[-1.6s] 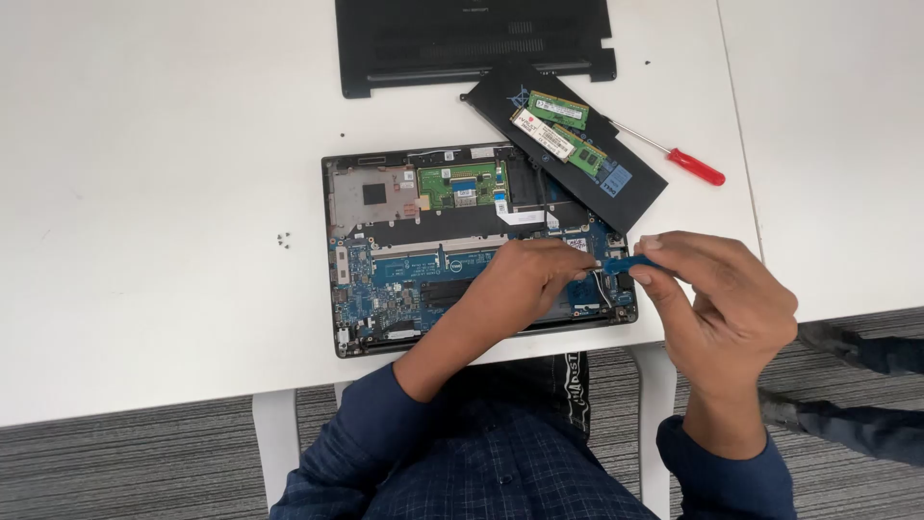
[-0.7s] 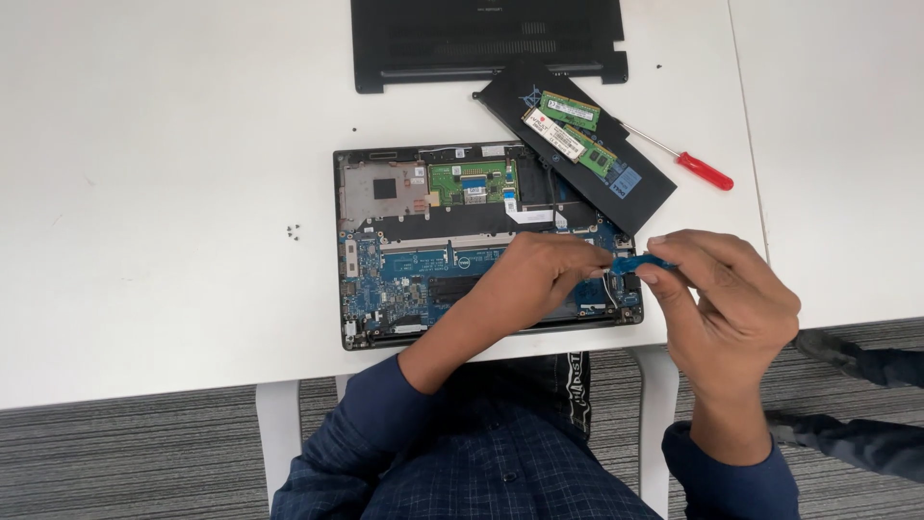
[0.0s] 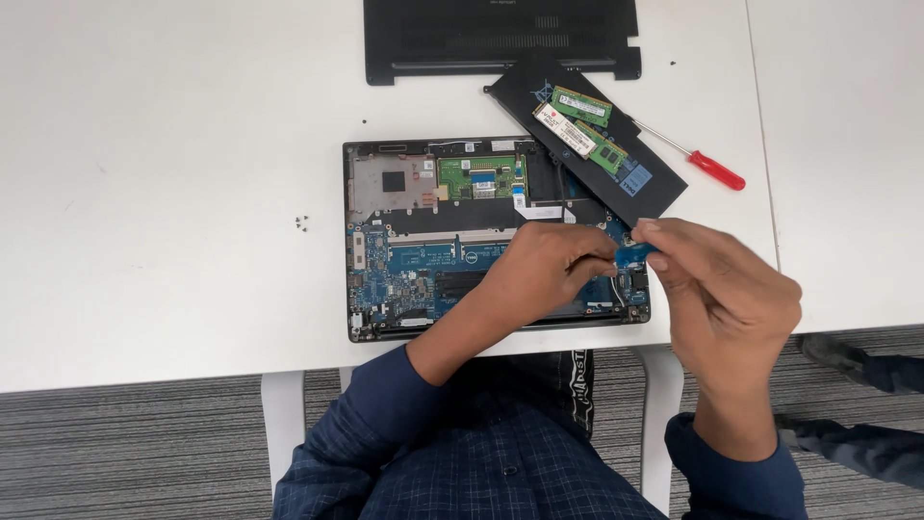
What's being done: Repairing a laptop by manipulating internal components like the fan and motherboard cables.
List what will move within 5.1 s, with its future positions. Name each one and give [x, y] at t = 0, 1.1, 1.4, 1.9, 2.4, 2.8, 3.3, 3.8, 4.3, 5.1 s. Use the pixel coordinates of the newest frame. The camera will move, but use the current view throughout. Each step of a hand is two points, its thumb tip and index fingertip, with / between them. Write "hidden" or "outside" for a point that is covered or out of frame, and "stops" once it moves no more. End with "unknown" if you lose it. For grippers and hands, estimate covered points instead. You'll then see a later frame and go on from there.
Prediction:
blue-handled screwdriver: [627, 257] [629, 253] [633, 248] [634, 254] [634, 255] [689, 259] [704, 260] [723, 252] [721, 250] [659, 260]
left hand: [615, 268]/[615, 257] [608, 273]/[611, 255] [612, 265]/[607, 253] [608, 268]/[609, 260] [582, 269]/[615, 255] [568, 275]/[565, 277] [588, 274]/[577, 273] [592, 268]/[586, 257] [488, 234]/[477, 228] [265, 233]/[258, 235]
right hand: [646, 248]/[651, 222] [660, 247]/[686, 229] [645, 246]/[684, 231] [671, 245]/[688, 225] [660, 245]/[681, 215] [743, 249]/[771, 236] [764, 259]/[802, 236] [788, 243]/[811, 228] [791, 251]/[829, 237] [702, 255]/[740, 237]

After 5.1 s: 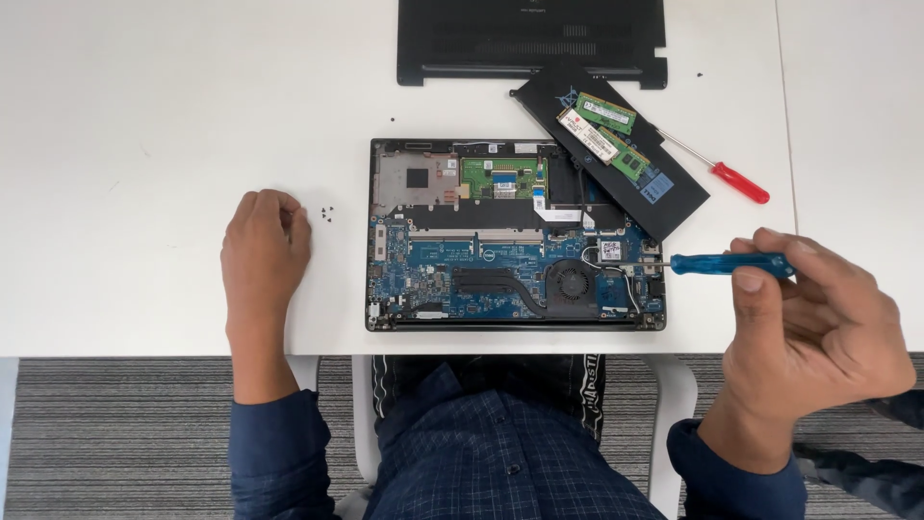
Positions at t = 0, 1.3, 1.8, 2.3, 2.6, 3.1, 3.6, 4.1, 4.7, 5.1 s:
blue-handled screwdriver: [696, 264] [682, 268] [618, 271] [515, 267] [496, 266] [489, 267] [481, 269] [462, 275] hidden hidden
left hand: [297, 212]/[291, 214] [466, 288]/[470, 265] [468, 287]/[459, 269] [451, 281]/[459, 265] [458, 287]/[470, 272] [461, 288]/[482, 274] [456, 289]/[478, 275] [451, 293]/[470, 277] [458, 290]/[463, 281] [460, 290]/[461, 281]
right hand: [743, 261]/[787, 245] [721, 259]/[763, 252] [658, 264]/[692, 243] [545, 266]/[560, 245] [523, 264]/[533, 241] [513, 263]/[525, 243] [497, 268]/[507, 245] [467, 287]/[471, 268] [473, 292]/[466, 281] [455, 303]/[461, 279]

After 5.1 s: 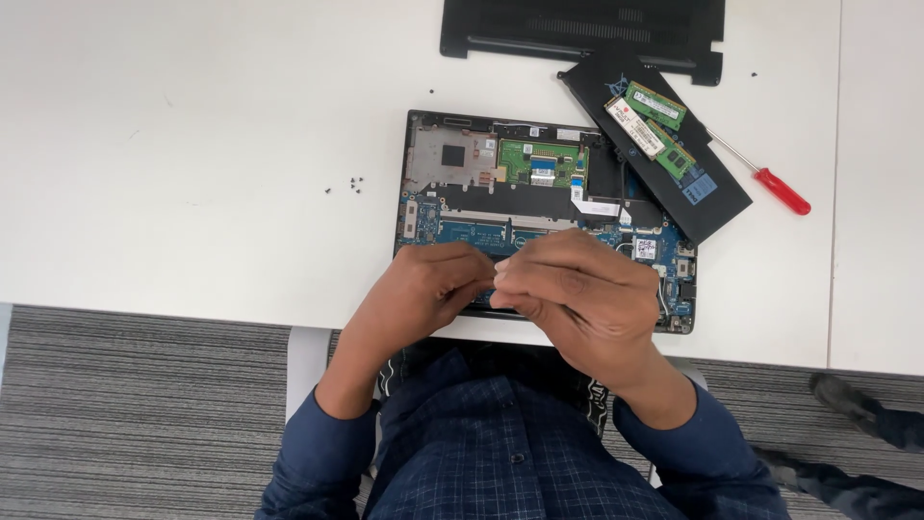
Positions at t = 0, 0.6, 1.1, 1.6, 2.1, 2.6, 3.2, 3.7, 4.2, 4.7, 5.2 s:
right hand: [492, 302]/[502, 277] [498, 295]/[486, 278] [485, 275]/[554, 287] [516, 283]/[522, 270] [513, 289]/[516, 289] [475, 303]/[559, 286] [522, 291]/[529, 275] [524, 297]/[526, 294] [533, 297]/[543, 297] [530, 297]/[525, 282] [533, 305]/[535, 308]

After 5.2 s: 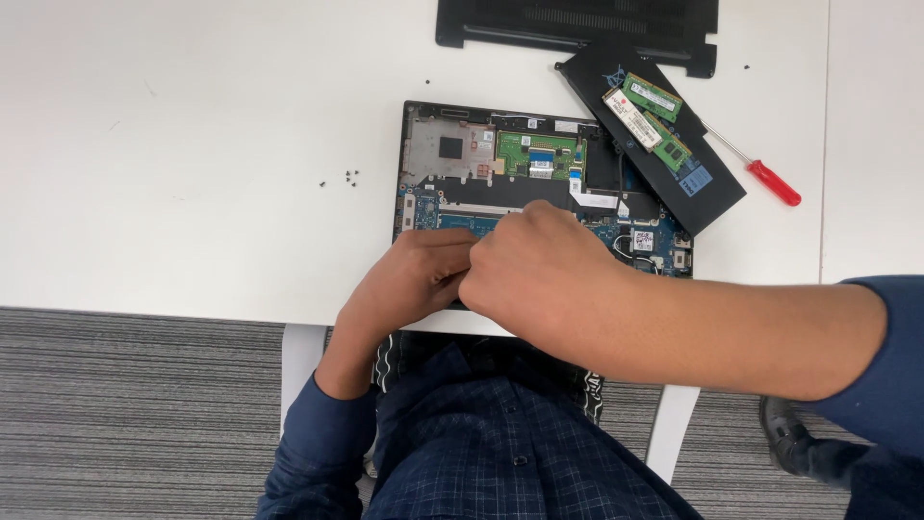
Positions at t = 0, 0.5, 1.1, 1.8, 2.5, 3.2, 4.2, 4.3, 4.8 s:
blue-handled screwdriver: hidden [505, 248] [512, 271] [513, 270] hidden hidden hidden hidden [516, 288]
left hand: [473, 279]/[480, 266] [491, 272]/[495, 258] [495, 296]/[513, 260] [505, 287]/[515, 263] [498, 284]/[496, 270] [508, 287]/[488, 274] [511, 290]/[488, 280] [511, 291]/[487, 284] [503, 288]/[483, 282]
right hand: [530, 298]/[532, 301] [497, 271]/[508, 233] [505, 285]/[502, 253] [502, 282]/[511, 246] [492, 289]/[494, 259] [495, 298]/[489, 261] [503, 307]/[484, 284] [504, 310]/[483, 277] [498, 302]/[497, 272]

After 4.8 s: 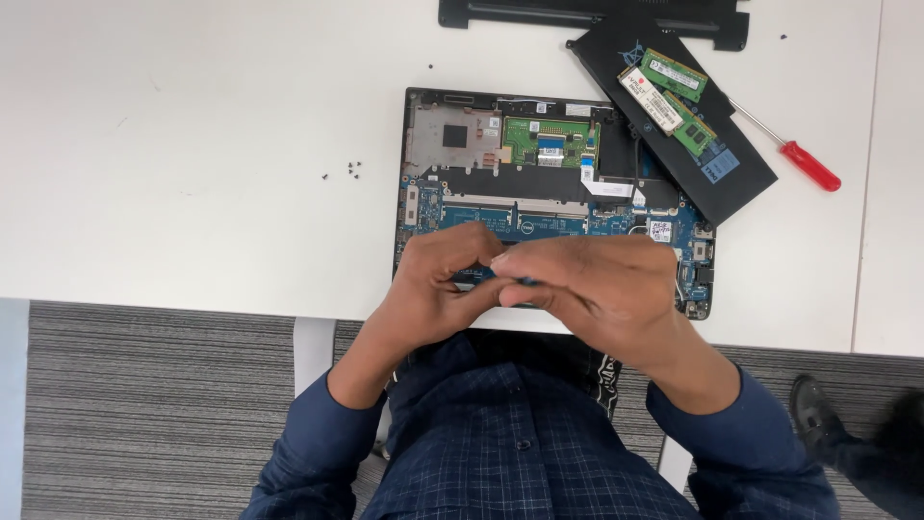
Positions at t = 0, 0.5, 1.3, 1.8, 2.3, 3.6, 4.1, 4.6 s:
blue-handled screwdriver: [523, 280] [513, 298] [493, 197] [490, 195] [489, 185] [476, 185] stops
red-handled screwdriver: [784, 144] [784, 144] [784, 144] [801, 159] [654, 219] [508, 229] stops
left hand: [512, 277]/[491, 272] [513, 286]/[487, 275] [503, 203]/[500, 185] [498, 200]/[497, 175] [535, 222]/[542, 180] [501, 256]/[507, 249] stops
right hand: [504, 294]/[503, 264] [503, 297]/[483, 268] [821, 139]/[818, 125] [797, 182]/[802, 172] [673, 219]/[704, 193] [518, 242]/[547, 209] stops

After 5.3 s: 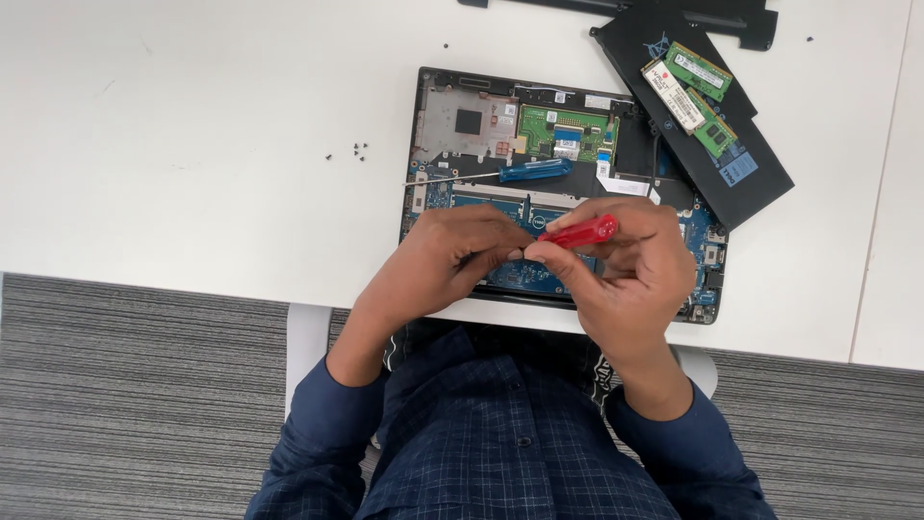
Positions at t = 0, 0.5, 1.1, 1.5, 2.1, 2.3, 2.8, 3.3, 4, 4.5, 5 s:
red-handled screwdriver: [556, 238] [576, 228] [589, 241] [584, 262] [587, 255] [589, 259] [592, 269] [569, 270] [579, 275] [577, 278] [641, 180]
left hand: [516, 257]/[529, 246] [491, 253]/[502, 239] [488, 268]/[489, 259] [488, 267]/[490, 259] [488, 266]/[487, 258] [489, 266]/[488, 260] [486, 267]/[487, 256] [488, 267]/[490, 257] [488, 267]/[489, 258] [494, 272]/[487, 249] [497, 254]/[492, 243]
right hand: [538, 248]/[590, 218] [561, 230]/[631, 186] [588, 236]/[663, 213] [580, 266]/[669, 236] [584, 252]/[671, 230] [581, 253]/[671, 229] [597, 284]/[605, 269] [571, 301]/[569, 268] [587, 292]/[573, 270] [581, 294]/[570, 275] [638, 195]/[650, 178]

